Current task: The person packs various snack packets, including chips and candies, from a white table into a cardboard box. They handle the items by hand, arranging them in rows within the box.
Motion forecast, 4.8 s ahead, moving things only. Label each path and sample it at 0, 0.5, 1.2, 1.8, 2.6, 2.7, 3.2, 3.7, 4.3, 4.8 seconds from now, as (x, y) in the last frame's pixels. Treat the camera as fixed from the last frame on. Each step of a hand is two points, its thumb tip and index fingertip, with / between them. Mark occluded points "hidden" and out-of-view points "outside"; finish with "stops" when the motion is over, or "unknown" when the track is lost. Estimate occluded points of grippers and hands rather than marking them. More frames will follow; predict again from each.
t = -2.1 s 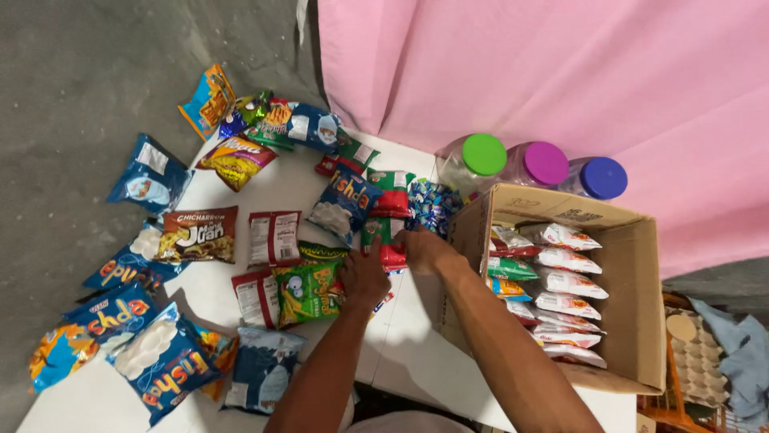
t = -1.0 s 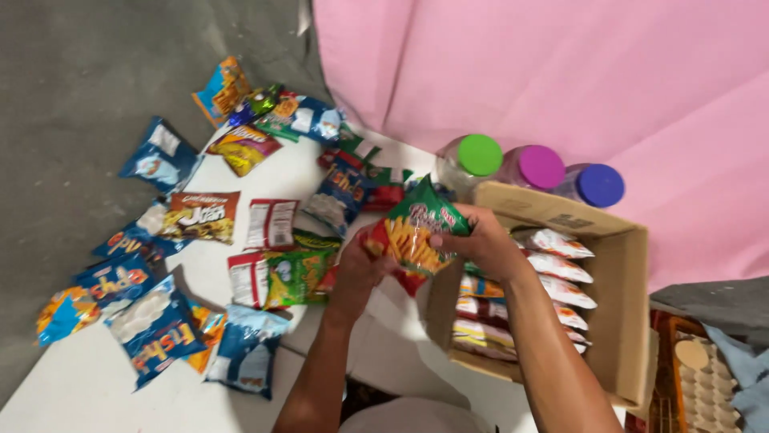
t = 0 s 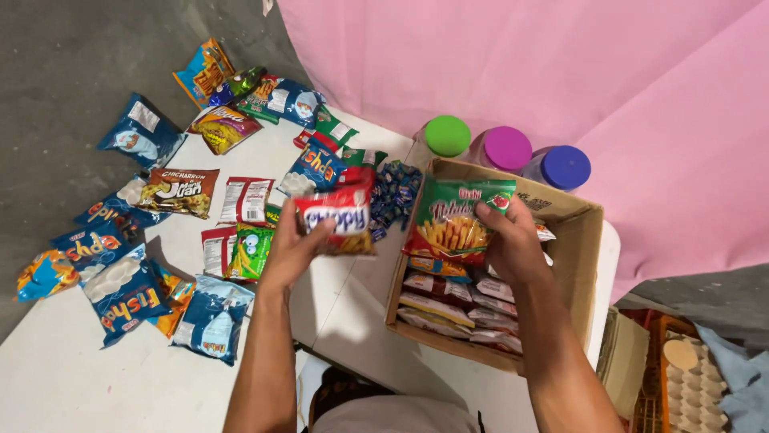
green and red Oishi potato fries packet: (460, 220) (497, 195) (516, 193) (500, 211) (458, 212) (455, 206) (453, 201) (449, 212) stops
red Chippy packet: (335, 223) (392, 184) (348, 207) (339, 253) (326, 251) stops
left hand: (334, 221)/(320, 199) (386, 184)/(372, 144) (349, 220)/(339, 193) (346, 260)/(325, 228) (457, 237)/(454, 228) (458, 261)/(457, 248) (462, 276)/(459, 226) (456, 251)/(454, 248) (450, 247)/(456, 237) (469, 240)/(480, 223)
right hand: (483, 205)/(476, 188) (517, 173)/(512, 158) (531, 187)/(545, 164) (505, 219)/(518, 204) (473, 225)/(479, 207) (471, 222)/(478, 204) (471, 213)/(466, 191) (466, 220)/(466, 201) (473, 247)/(473, 231) (485, 230)/(485, 225)

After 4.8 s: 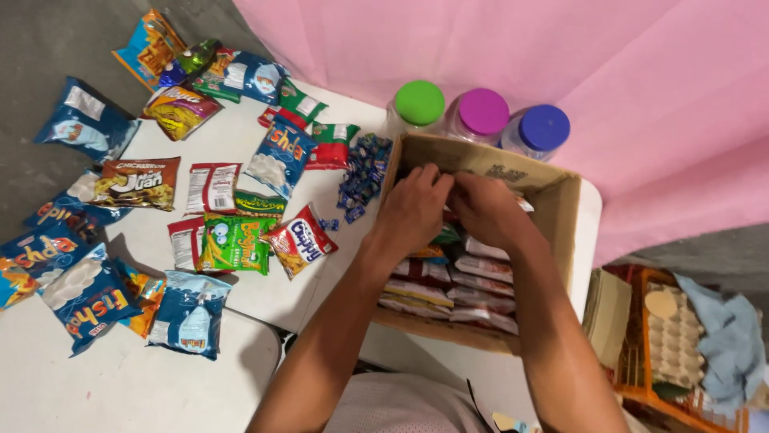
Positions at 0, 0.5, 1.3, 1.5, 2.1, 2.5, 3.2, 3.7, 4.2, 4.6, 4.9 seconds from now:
blue and orange Oishi cheese chips packet: (141, 301) (141, 301) (141, 301) (141, 301) (141, 301) (141, 301) (141, 301) (141, 301) (130, 288) (128, 266) (194, 276)
light and dark blue snack packet: (189, 313) (189, 313) (189, 313) (189, 313) (189, 313) (174, 272) (215, 270) (203, 305) stops
bright green snack packet: (237, 243) (237, 243) (237, 243) (237, 243) (237, 243) (237, 243) (239, 204) (259, 203) stops
dark green snack packet: (258, 204) (258, 204) (258, 204) (258, 204) (258, 204) (258, 204) (249, 188) (243, 222) (243, 222) hidden hidden
red and white snack packet: (186, 243) (186, 243) (186, 243) (186, 243) (186, 243) (186, 243) (186, 243) (180, 223) (194, 237) stops
blue Fishda packet: (91, 298) (91, 298) (91, 298) (91, 298) (91, 298) (91, 298) (91, 298) (57, 297) (52, 322) stops
left hand: (435, 207)/(445, 188) (436, 231)/(447, 214) (287, 298)/(285, 277) (241, 313)/(236, 290) (217, 312)/(197, 271) (203, 295)/(171, 264) (230, 305)/(203, 261) (149, 305)/(145, 306) (107, 287)/(125, 282) (130, 259)/(135, 247) (208, 271)/(205, 247)
right hand: (451, 195)/(451, 189) (446, 228)/(444, 223) (304, 271)/(305, 258) (252, 285)/(248, 273) (211, 270)/(203, 266) (203, 267)/(196, 251) (239, 238)/(215, 222) (159, 272)/(141, 242) (149, 281)/(146, 260) (143, 275)/(140, 240) (203, 289)/(213, 251)

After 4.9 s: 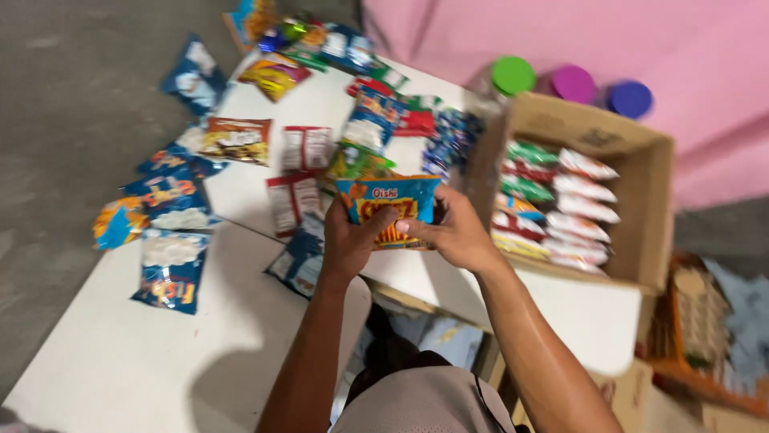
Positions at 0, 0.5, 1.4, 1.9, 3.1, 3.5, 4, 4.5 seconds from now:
blue and orange Oishi cheese chips packet: (387, 212) (489, 226) (644, 176) (633, 183) (652, 173) (648, 151) (579, 140) (560, 141)
left hand: (392, 210)/(382, 190) (507, 226)/(492, 204) (627, 173)/(614, 167) (528, 254)/(529, 253) (552, 238)/(544, 192) (536, 199)/(537, 181) (571, 192)/(540, 162) (522, 190)/(524, 183)
right hand: (399, 224)/(398, 192) (506, 256)/(516, 218) (657, 186)/(679, 162) (646, 192)/(663, 173) (671, 175)/(684, 164) (674, 158)/(689, 140) (622, 142)/(614, 118) (594, 144)/(591, 127)

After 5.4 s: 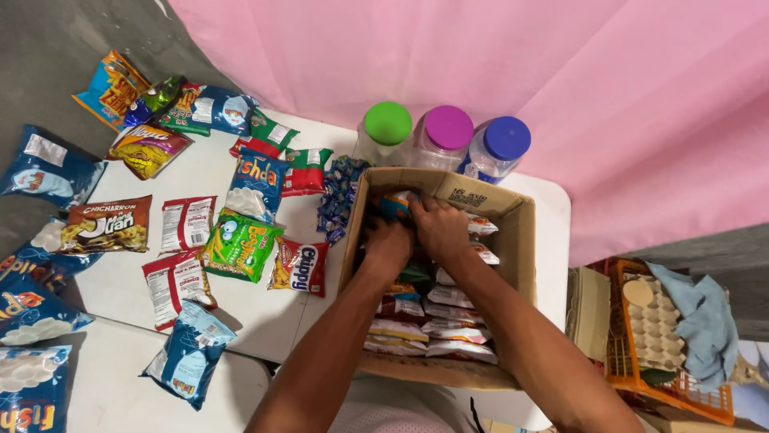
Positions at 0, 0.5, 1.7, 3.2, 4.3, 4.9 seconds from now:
blue and orange Oishi cheese chips packet: (395, 206) (393, 207) (388, 205) (430, 202) (406, 195) (406, 195)
left hand: (401, 239)/(396, 236) (403, 244)/(402, 244) (404, 241)/(401, 244) (416, 224)/(418, 219) (82, 296)/(52, 264) outside
right hand: (416, 212)/(410, 195) (413, 212)/(408, 202) (402, 214)/(392, 203) (448, 206)/(447, 192) (52, 266)/(0, 308) outside

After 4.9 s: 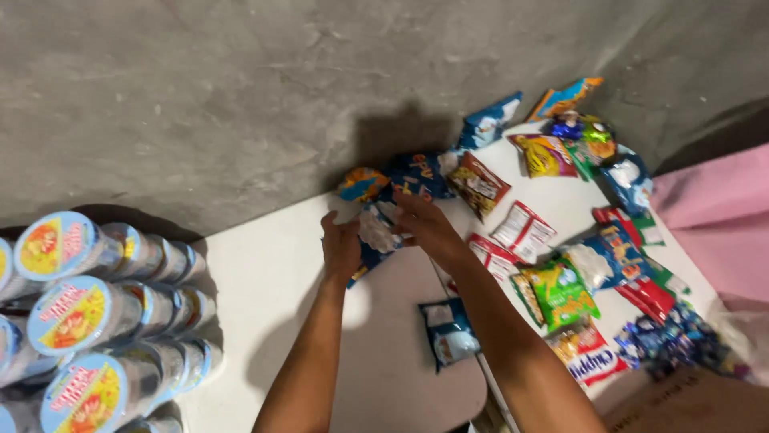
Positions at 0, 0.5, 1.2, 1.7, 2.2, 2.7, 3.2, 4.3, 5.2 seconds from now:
blue and orange Oishi cheese chips packet: (362, 184) (367, 184) (414, 204) (554, 284) (666, 392) outside outside outside outside
left hand: (354, 218)/(333, 209) (347, 199)/(344, 185) (377, 177)/(374, 182) (516, 224)/(519, 249) (661, 321)/(630, 343) outside outside outside outside
right hand: (399, 213)/(396, 196) (373, 206)/(384, 171) (441, 219)/(445, 198) (606, 304)/(604, 310) outside outside outside outside outside

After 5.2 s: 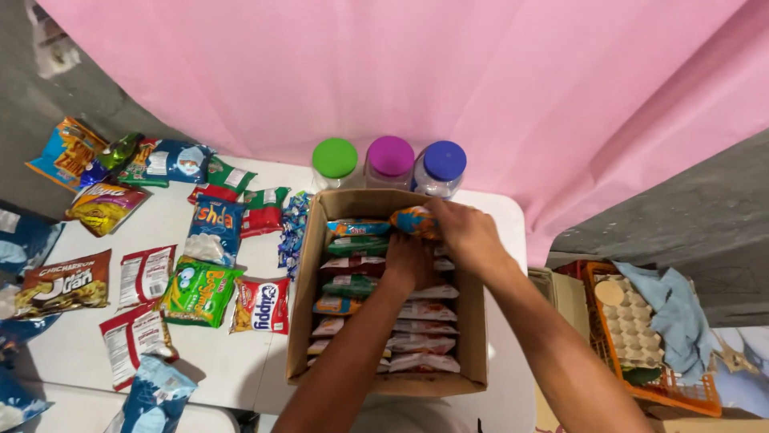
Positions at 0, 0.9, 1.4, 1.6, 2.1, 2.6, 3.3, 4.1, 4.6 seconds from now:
blue and orange Oishi cheese chips packet: (416, 221) (411, 230) (411, 230) (410, 231) (407, 232) (407, 235) (406, 244) (401, 238) (405, 246)
left hand: (432, 266)/(425, 248) (422, 272)/(420, 259) (426, 277)/(421, 260) (425, 273)/(422, 258) (421, 273)/(418, 266) (420, 272)/(419, 272) (416, 279)/(421, 275) (421, 279)/(421, 266) (424, 283)/(425, 265)
right hand: (439, 222)/(432, 206) (421, 236)/(421, 221) (426, 237)/(419, 221) (429, 240)/(422, 226) (424, 233)/(421, 227) (421, 234)/(420, 230) (411, 247)/(415, 244) stops

